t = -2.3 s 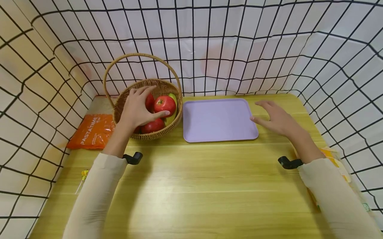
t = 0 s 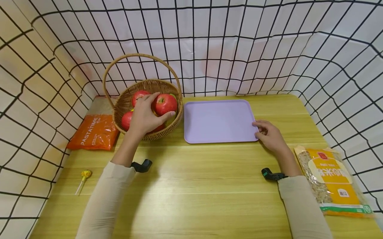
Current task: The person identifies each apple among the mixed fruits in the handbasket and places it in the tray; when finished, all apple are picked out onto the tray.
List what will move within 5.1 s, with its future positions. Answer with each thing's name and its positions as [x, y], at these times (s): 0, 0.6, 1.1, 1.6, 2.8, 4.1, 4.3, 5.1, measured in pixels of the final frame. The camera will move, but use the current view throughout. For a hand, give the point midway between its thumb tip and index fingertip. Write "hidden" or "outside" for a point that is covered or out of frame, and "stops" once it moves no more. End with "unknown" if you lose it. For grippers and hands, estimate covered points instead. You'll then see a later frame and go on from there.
red apple: [166, 105] [182, 105] [202, 108] [207, 111] [205, 106] stops
left hand: [170, 103] [185, 102] [208, 106] [212, 108] [207, 104] [177, 103] [163, 100] [151, 95]

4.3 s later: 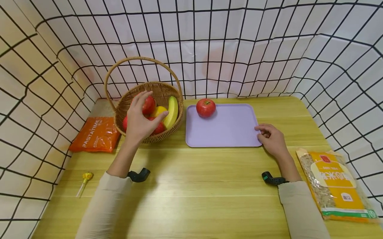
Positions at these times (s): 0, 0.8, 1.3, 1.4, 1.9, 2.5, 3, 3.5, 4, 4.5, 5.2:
red apple: [145, 104] [144, 103] [145, 102] [145, 102] [145, 102] [146, 102] [153, 102] [169, 104] [197, 106] [213, 105] [226, 108]
left hand: [164, 102] [152, 98] [152, 99] [153, 99] [153, 101] [153, 99] [160, 99] [175, 101] [202, 103] [217, 102] [231, 105]

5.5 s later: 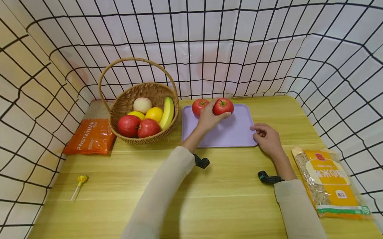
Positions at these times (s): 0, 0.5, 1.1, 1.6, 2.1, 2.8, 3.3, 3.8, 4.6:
left hand: [228, 105] [228, 105] [226, 109] [206, 110] [165, 113] [143, 119] [143, 123] [142, 125] [141, 128]

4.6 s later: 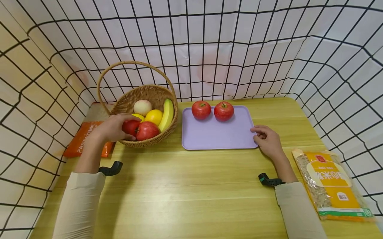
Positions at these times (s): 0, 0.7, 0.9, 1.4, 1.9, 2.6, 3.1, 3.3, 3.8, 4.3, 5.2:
red apple: [131, 128] [128, 122] [128, 120] [130, 111] [143, 113] [166, 116] [192, 121] [199, 123] [203, 129] stops
left hand: [142, 130] [138, 124] [138, 120] [137, 110] [148, 109] [172, 112] [197, 118] [205, 120] [207, 126] [206, 128] [189, 135]

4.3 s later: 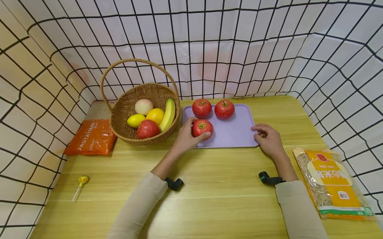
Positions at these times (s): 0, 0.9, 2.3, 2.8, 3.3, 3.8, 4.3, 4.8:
red apple: [148, 129] [148, 129] [148, 129] [148, 128] [148, 128] [149, 124] [152, 117] [162, 114]
left hand: [206, 126] [190, 134] [154, 122] [158, 123] [158, 123] [158, 123] [160, 116] [172, 111]

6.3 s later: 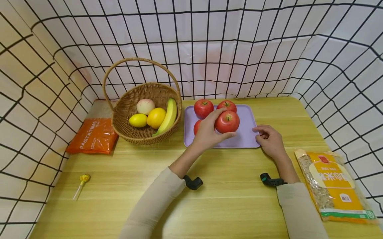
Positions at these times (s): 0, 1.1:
red apple: [227, 123] [233, 129]

